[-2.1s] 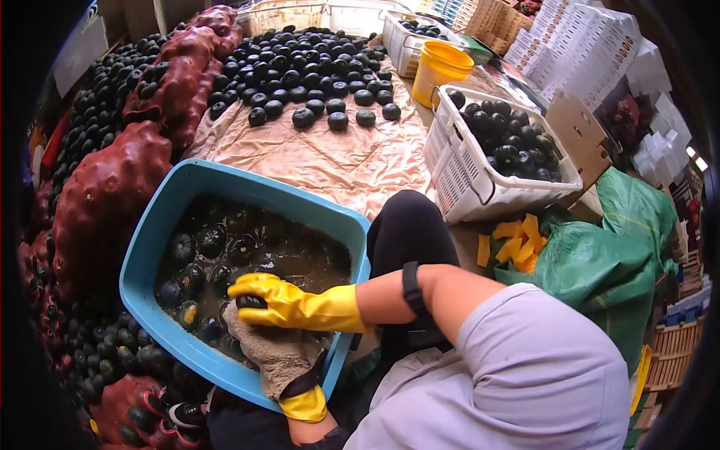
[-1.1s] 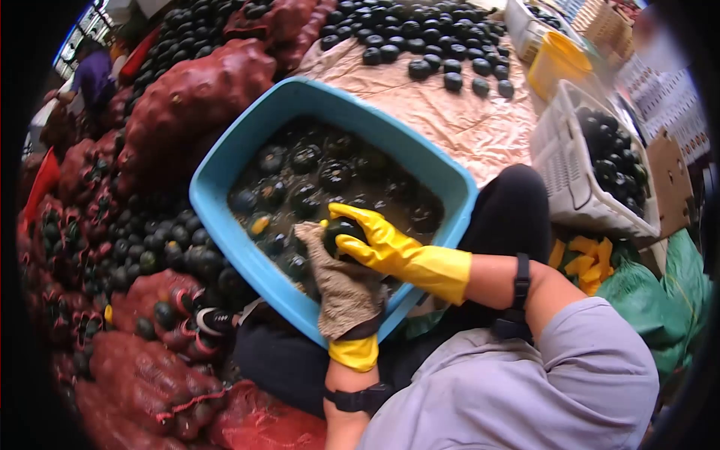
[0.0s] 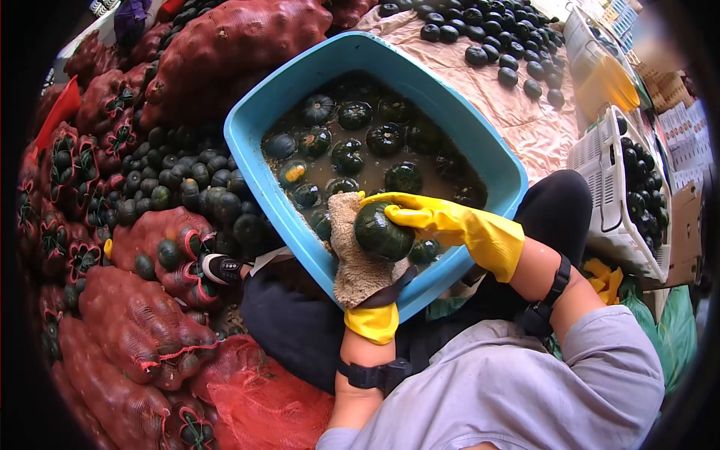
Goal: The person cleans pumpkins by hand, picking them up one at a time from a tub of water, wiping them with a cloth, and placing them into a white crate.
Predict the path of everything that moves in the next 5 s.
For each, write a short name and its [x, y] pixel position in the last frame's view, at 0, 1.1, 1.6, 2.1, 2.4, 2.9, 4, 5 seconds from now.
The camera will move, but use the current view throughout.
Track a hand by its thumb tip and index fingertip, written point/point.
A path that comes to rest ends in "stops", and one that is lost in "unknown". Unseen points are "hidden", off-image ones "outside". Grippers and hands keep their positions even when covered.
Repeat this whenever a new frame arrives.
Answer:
beige cloth: [360, 261] [369, 258] [369, 251] [415, 243] [375, 236] [335, 254] [380, 256] [353, 259]
small dark green pumpkin: [384, 231] [387, 219] [489, 158] hidden hidden hidden hidden hidden
small dark green pumpkin: hidden hidden hidden hidden hidden hidden [393, 210] [386, 231]
left hand: [390, 212]/[377, 202] [398, 234]/[366, 196] [361, 211]/[369, 201] [448, 260]/[448, 199] [422, 249]/[403, 201] [342, 215]/[332, 206] [426, 210]/[423, 189] [407, 232]/[378, 196]
right hand: [384, 213]/[364, 203] [387, 215]/[390, 194] [522, 143]/[499, 137] [510, 159]/[505, 119] [400, 161]/[392, 157] [400, 235]/[398, 224] [382, 215]/[374, 192] [388, 249]/[375, 205]

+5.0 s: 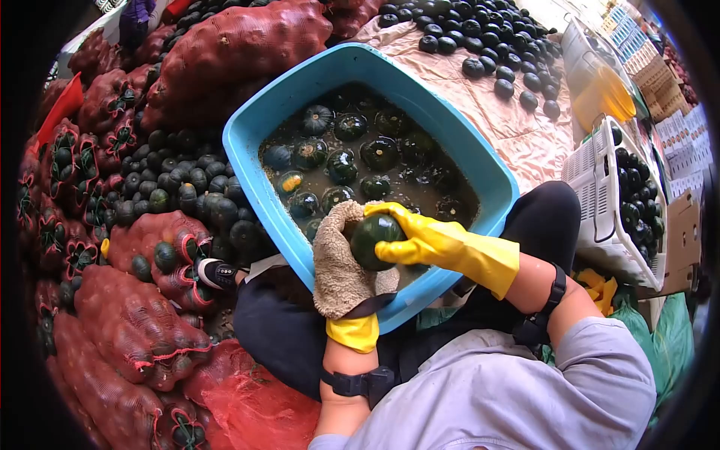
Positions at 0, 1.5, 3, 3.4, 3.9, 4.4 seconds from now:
beige cloth: [343, 268] [349, 262] [361, 266] [362, 272] [357, 270] [345, 276]
small dark green pumpkin: hidden hidden [383, 234] [378, 225] [376, 226] [373, 245]
left hand: [396, 243]/[369, 207] [320, 215]/[339, 203] [412, 232]/[382, 202] [398, 235]/[370, 211] [388, 236]/[365, 220] [385, 237]/[373, 226]
right hand: [378, 258]/[366, 215] [595, 122]/[592, 114] [374, 233]/[366, 200] [379, 214]/[383, 179] [376, 233]/[373, 193] [370, 258]/[363, 209]

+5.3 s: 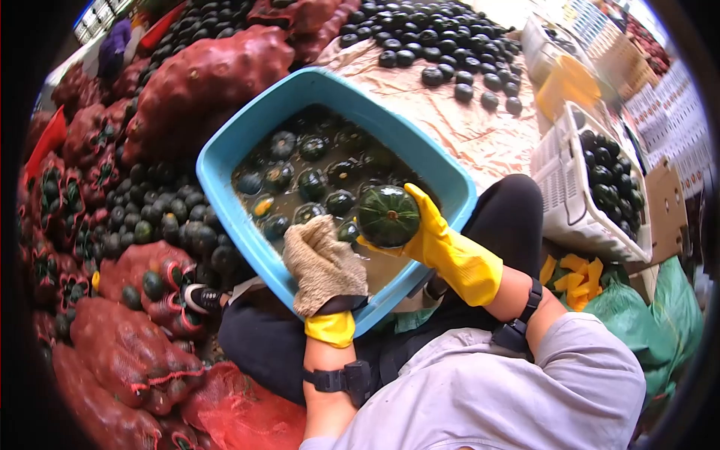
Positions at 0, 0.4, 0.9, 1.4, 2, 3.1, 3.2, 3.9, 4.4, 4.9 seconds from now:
beige cloth: [324, 265] [323, 266] [326, 267] [323, 267] [311, 263] [309, 280] [301, 278] [298, 278] [304, 272] [327, 274]
small dark green pumpkin: hidden hidden hidden hidden [344, 236] [336, 226] [333, 238] [319, 236] [330, 225] [342, 240]
left hand: [318, 229]/[323, 223] [301, 228]/[315, 226] [307, 231]/[318, 230] [296, 233]/[312, 221] [317, 226]/[312, 212] [332, 245]/[302, 222] [334, 250]/[305, 223] [315, 238]/[295, 220] [319, 234]/[311, 217] [322, 226]/[332, 223]
right hand: [407, 181]/[366, 199] [409, 184]/[379, 199] [410, 184]/[382, 192] [470, 132]/[451, 113] [342, 249]/[327, 223] [344, 222]/[337, 195] [341, 245]/[332, 212] [332, 252]/[322, 223] [331, 237]/[330, 209] [334, 245]/[339, 214]

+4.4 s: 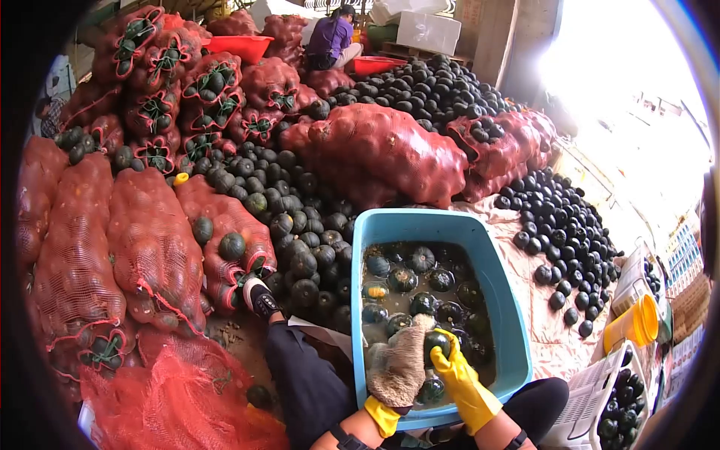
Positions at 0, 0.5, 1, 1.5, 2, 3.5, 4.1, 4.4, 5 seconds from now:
beige cloth: [398, 363] [415, 376] [410, 367] [386, 356] [406, 369] [396, 375] [392, 372] [392, 369] [403, 368]
small dark green pumpkin: hidden hidden hidden hidden [446, 353] [434, 367] [430, 362] [431, 370] [437, 350]
left hand: [430, 348]/[436, 334] [437, 344]/[442, 347] [437, 364]/[430, 334] [402, 331]/[401, 331] [415, 339]/[419, 328] [422, 362]/[426, 350] [430, 366]/[427, 341] [431, 365]/[427, 347] [430, 353]/[431, 338]
right hand: [429, 354]/[437, 335] [430, 361]/[441, 342] [616, 349]/[615, 336] [432, 389]/[434, 379] [450, 341]/[456, 323] [431, 376]/[440, 345] [426, 364]/[440, 342] [427, 368]/[435, 340] [434, 349]/[453, 329]

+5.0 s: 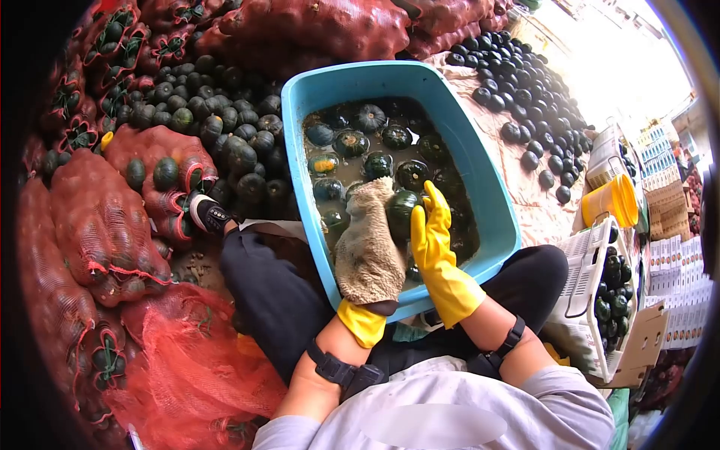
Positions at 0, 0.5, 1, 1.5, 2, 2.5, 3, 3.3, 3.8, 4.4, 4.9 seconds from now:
beige cloth: [369, 247] [363, 246] [359, 246] [355, 240] [391, 253] [377, 254] [369, 251] [367, 256] [364, 255] [372, 254] [373, 257]
small dark green pumpkin: [406, 218] [476, 227] hidden hidden hidden hidden hidden hidden hidden hidden hidden
small dark green pumpkin: hidden hidden hidden [415, 256] [409, 248] [407, 238] [401, 235] [401, 233] [401, 231] [402, 221] [396, 223]
left hand: [398, 223]/[394, 203] [363, 197]/[383, 214] [360, 197]/[373, 197] [363, 198]/[374, 194] [439, 231]/[447, 211] [425, 239]/[420, 206] [415, 234]/[410, 212] [400, 217]/[399, 206] [398, 211]/[399, 210] [403, 208]/[400, 199] [387, 212]/[396, 208]
right hand: [402, 217]/[420, 189] [516, 212]/[475, 201] [427, 272]/[423, 244] [409, 264]/[397, 240] [397, 247]/[410, 212] [399, 238]/[404, 205] [402, 241]/[404, 204] [397, 248]/[404, 204] [416, 226]/[402, 207] [400, 242]/[408, 191] [399, 247]/[405, 213]

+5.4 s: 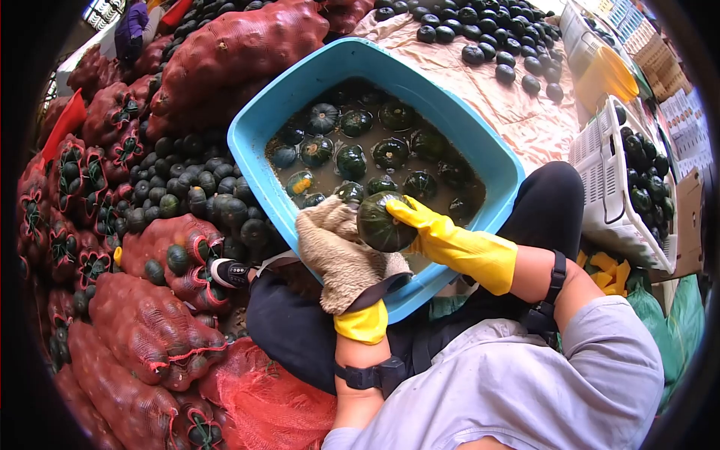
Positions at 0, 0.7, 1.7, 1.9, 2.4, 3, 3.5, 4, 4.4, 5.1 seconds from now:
beige cloth: [344, 259] [349, 252] [370, 246] [363, 253] [349, 258] [357, 254] [368, 256] [352, 254] [348, 251] [359, 247]
small dark green pumpkin: hidden hidden [394, 217] [389, 230] [379, 223] [375, 215] [386, 216] outside hidden hidden
small dark green pumpkin: [350, 161] [350, 161] [350, 161] [350, 161] [350, 161] [350, 161] [350, 161] [350, 161] [343, 167] [396, 232]
left hand: [317, 212]/[336, 203] [333, 208]/[337, 197] [384, 197]/[381, 176] [404, 218]/[390, 198] [364, 201]/[364, 189] [347, 196]/[355, 187] [374, 219]/[380, 203] [372, 225]/[346, 205] [371, 218]/[335, 202] [393, 215]/[366, 189]
right hand: [382, 210]/[376, 201] [418, 261]/[417, 240] [387, 215]/[378, 187] [377, 233]/[368, 206] [383, 220]/[374, 196] [378, 233]/[370, 182] [379, 233]/[382, 197] [415, 45]/[400, 44] [336, 177]/[336, 157] [391, 234]/[386, 192]

